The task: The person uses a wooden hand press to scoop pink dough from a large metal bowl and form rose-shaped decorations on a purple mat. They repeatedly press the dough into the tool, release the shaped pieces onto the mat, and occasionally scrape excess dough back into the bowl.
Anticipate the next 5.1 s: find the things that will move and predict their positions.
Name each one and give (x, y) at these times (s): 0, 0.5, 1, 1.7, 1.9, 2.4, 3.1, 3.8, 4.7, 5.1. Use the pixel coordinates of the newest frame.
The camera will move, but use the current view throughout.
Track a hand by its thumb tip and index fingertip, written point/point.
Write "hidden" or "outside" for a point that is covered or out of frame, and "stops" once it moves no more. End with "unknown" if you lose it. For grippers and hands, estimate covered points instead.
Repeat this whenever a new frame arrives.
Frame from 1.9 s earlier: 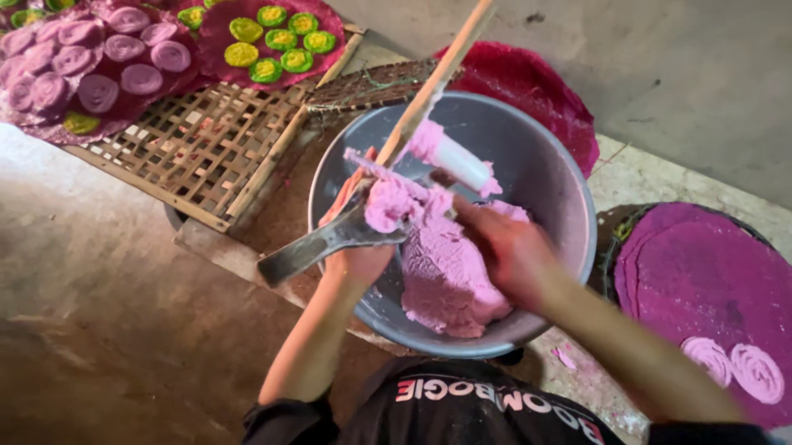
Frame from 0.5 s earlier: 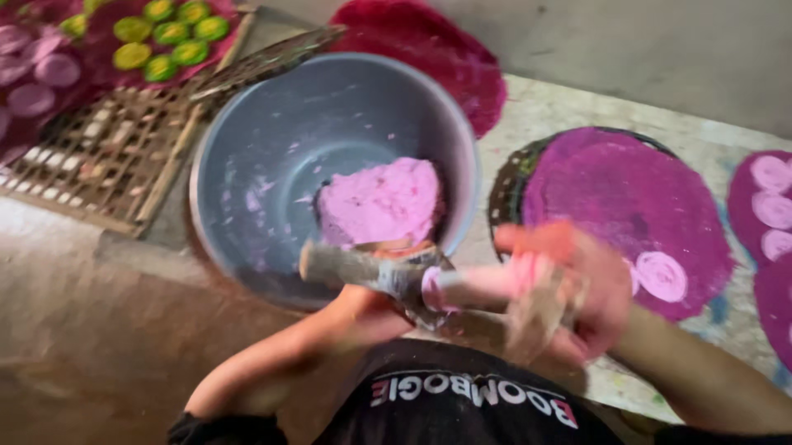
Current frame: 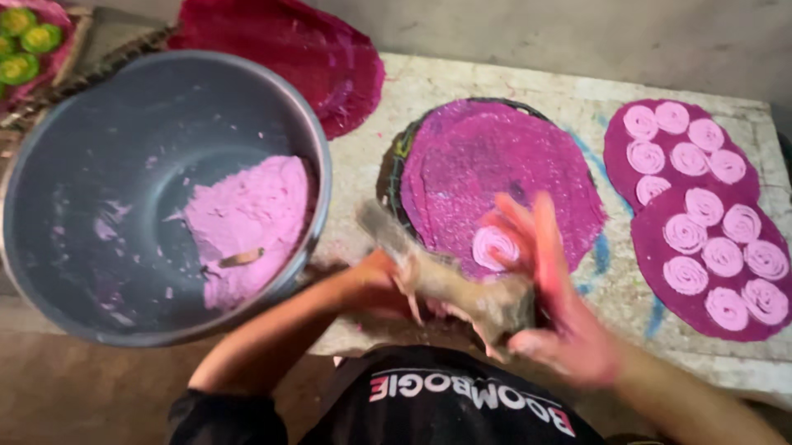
wooden hand press: (458, 290) (596, 212) (502, 169) (340, 130) (507, 167) (561, 245) (535, 224) (541, 204) (524, 190) (532, 221)
round woven tray with purple mat: (493, 198) (489, 190) (504, 199) (516, 196) (506, 190) stops
left hand: (448, 322)/(472, 273) (401, 167)/(394, 150) (405, 229)/(387, 203) (396, 207)/(383, 189) (372, 182)/(384, 163) (460, 187)/(493, 135) (437, 154)/(456, 147) (442, 130)/(469, 124) (431, 108)/(456, 107) (430, 144)/(455, 139)
right hand: (511, 342)/(498, 266) (653, 281)/(568, 241) (556, 242)/(481, 210) (409, 174)/(375, 188) (589, 207)/(508, 209) (654, 290)/(613, 302) (593, 249)/(570, 274) (604, 235)/(577, 260) (581, 222)/(559, 244) (599, 248)/(575, 286)

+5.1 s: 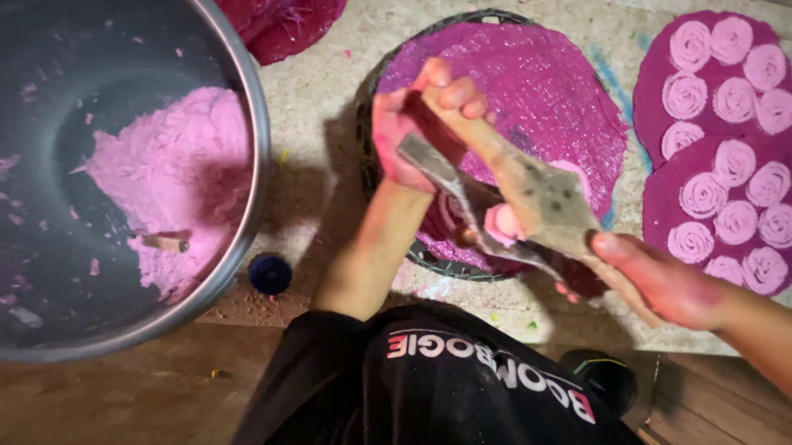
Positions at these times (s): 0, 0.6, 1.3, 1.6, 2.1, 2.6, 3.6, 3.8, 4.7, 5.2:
wooden hand press: (526, 204) (514, 145) (569, 176) (551, 145) (551, 145) (590, 153) (632, 148) (630, 149) (663, 176) (509, 187)
round woven tray with purple mat: (495, 145) (495, 145) (495, 145) (495, 145) (495, 145) (495, 145) (481, 153) (488, 150) (476, 154) (476, 154)
left hand: (398, 91)/(434, 86) (388, 21)/(426, 17) (467, 58)/(502, 58) (450, 18)/(498, 16) (467, 170)/(487, 141) (445, 185)/(454, 177) (367, 175)/(348, 143) (398, 192)/(392, 162) (258, 176)/(259, 170) (346, 109)/(409, 50)
right hand: (600, 235)/(562, 268) (572, 187)/(540, 209) (630, 212)/(592, 242) (598, 188)/(573, 211) (599, 192)/(570, 209) (642, 206)/(584, 206) (694, 212)/(621, 192) (695, 216)/(617, 192) (721, 245)/(625, 215) (581, 216)/(528, 238)

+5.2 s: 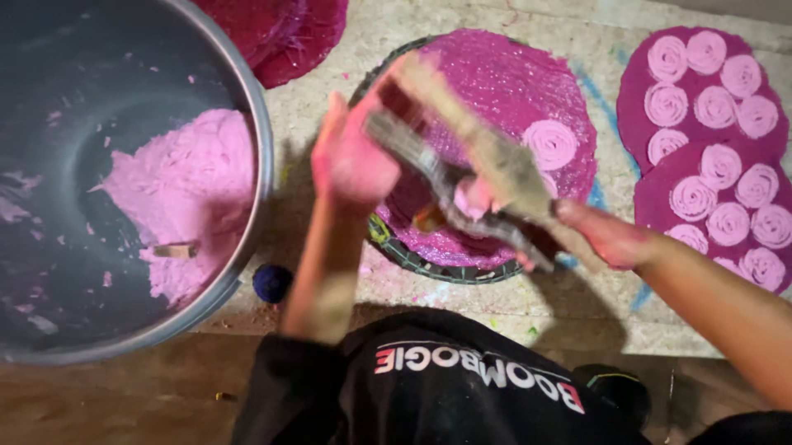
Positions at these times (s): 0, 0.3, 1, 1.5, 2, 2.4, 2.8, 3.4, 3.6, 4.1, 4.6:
wooden hand press: (493, 179) (468, 163) (433, 163) (456, 139) (475, 172) (432, 142) (481, 175) (423, 162) (447, 180) (493, 126) (603, 172)
left hand: (336, 113)/(389, 63) (339, 92)/(364, 85) (293, 78)/(322, 83) (310, 50)/(346, 54) (324, 90)/(363, 92) (278, 58)/(316, 63) (338, 94)/(376, 92) (264, 75)/(308, 81) (300, 101)/(341, 104) (353, 32)/(399, 32) (418, 129)/(447, 119)
right hand: (567, 205)/(521, 233) (523, 176)/(512, 216) (490, 184)/(485, 208) (509, 164)/(504, 179) (536, 189)/(534, 229) (482, 165)/(485, 190) (533, 184)/(534, 231) (472, 178)/(468, 205) (500, 193)/(495, 239) (554, 148)/(545, 180) (699, 201)/(625, 235)

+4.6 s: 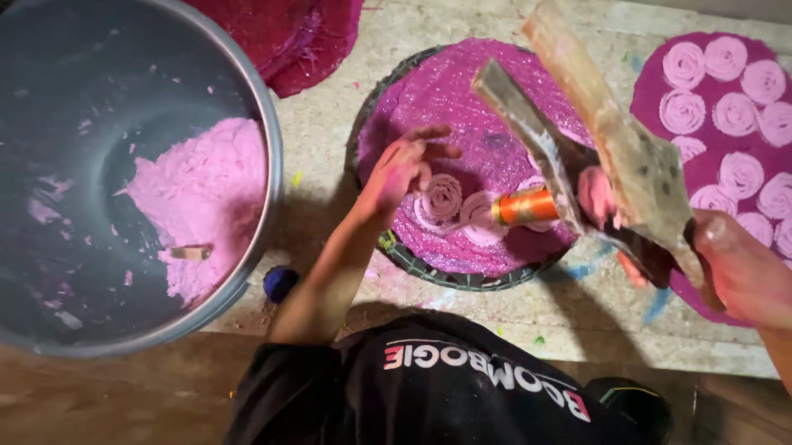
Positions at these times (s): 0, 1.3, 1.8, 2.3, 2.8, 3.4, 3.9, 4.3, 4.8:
wooden hand press: (609, 185) (711, 221) (487, 204) (474, 177) (488, 184) (454, 190) (419, 167) (477, 189) (421, 153)
pink dough rose: (438, 200) (281, 162) hidden hidden hidden hidden hidden hidden hidden
left hand: (416, 137)/(447, 126) (289, 198)/(290, 166) (338, 116)/(398, 116) (355, 102)/(383, 121) (356, 113)/(388, 129) (313, 121)/(352, 135) (275, 93)/(318, 113) (348, 116)/(379, 133) (282, 81)/(324, 101)
right hand: (710, 222)/(632, 252) (761, 290)/(656, 239) (543, 204)/(522, 242) (517, 192)/(521, 195) (531, 196)/(534, 216) (503, 198)/(513, 234) (470, 181)/(466, 177) (529, 197)/(537, 233) (472, 168)/(477, 178)

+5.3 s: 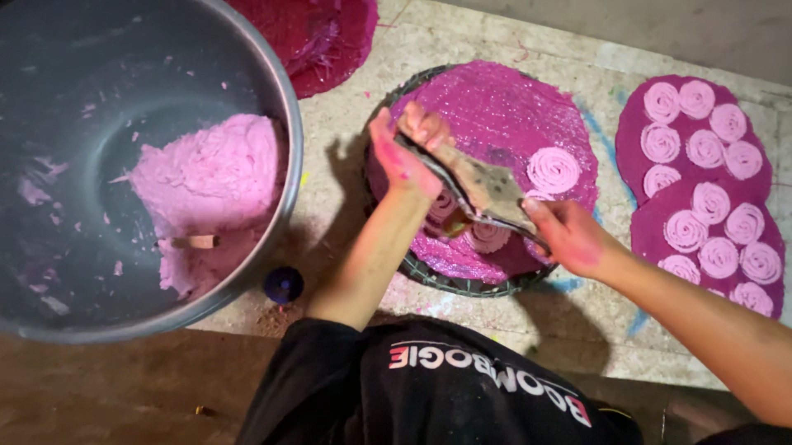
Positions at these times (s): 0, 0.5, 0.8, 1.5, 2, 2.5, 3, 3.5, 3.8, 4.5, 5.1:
wooden hand press: (483, 192) (522, 209) (537, 204) (548, 173) (599, 210) (644, 241) (631, 243) (643, 248) (656, 253) (575, 298) outside
round woven tray with purple mat: (480, 178) (480, 178) (480, 178) (480, 178) (480, 178) (480, 178) (480, 178) (480, 178) (485, 180) (518, 198) (529, 208)
left hand: (384, 108)/(408, 129) (379, 127)/(421, 126) (387, 165)/(414, 158) (463, 200)/(467, 181) (476, 211)/(484, 207) (487, 204)/(484, 196) (485, 203)/(480, 197) (470, 203)/(496, 206) (406, 127)/(401, 101) (493, 318)/(492, 268) outside
right hand: (526, 202)/(531, 240) (577, 228)/(567, 262) (582, 225)/(576, 259) (581, 210)/(568, 233) (626, 259)/(581, 250) (661, 288)/(605, 274) (649, 292)/(594, 275) (659, 301)/(603, 281) (672, 306)/(612, 284) (600, 356)/(595, 335) outside

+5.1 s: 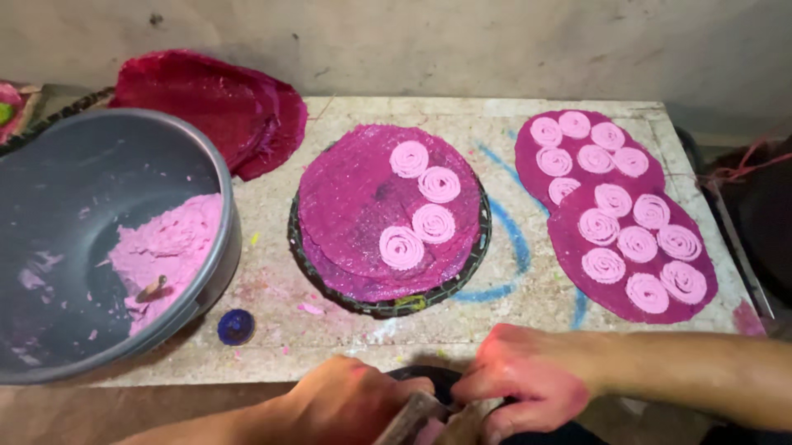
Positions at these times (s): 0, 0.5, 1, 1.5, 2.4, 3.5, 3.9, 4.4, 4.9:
wooden hand press: (439, 423) (362, 288) outside (56, 275) (19, 275) (95, 261) (52, 275) (41, 284) (7, 256)
small wooden spatula: (152, 289) (152, 289) (152, 289) (203, 240) (190, 281) (72, 267) outside outside outside
left hand: (424, 428)/(416, 410) (366, 321)/(373, 314) (88, 315)/(63, 305) (100, 266)/(33, 245) (67, 270)/outside (103, 263)/(126, 232) (52, 269)/(68, 229) (75, 278)/(44, 227) outside
right hand: (492, 444)/(487, 405) (486, 202)/(498, 184) (284, 188)/(265, 162) (233, 234)/(237, 229) (221, 276)/(216, 271) (138, 265)/(126, 254) (174, 223)/(145, 208) (155, 240)/(132, 232) (129, 242)/(86, 212)

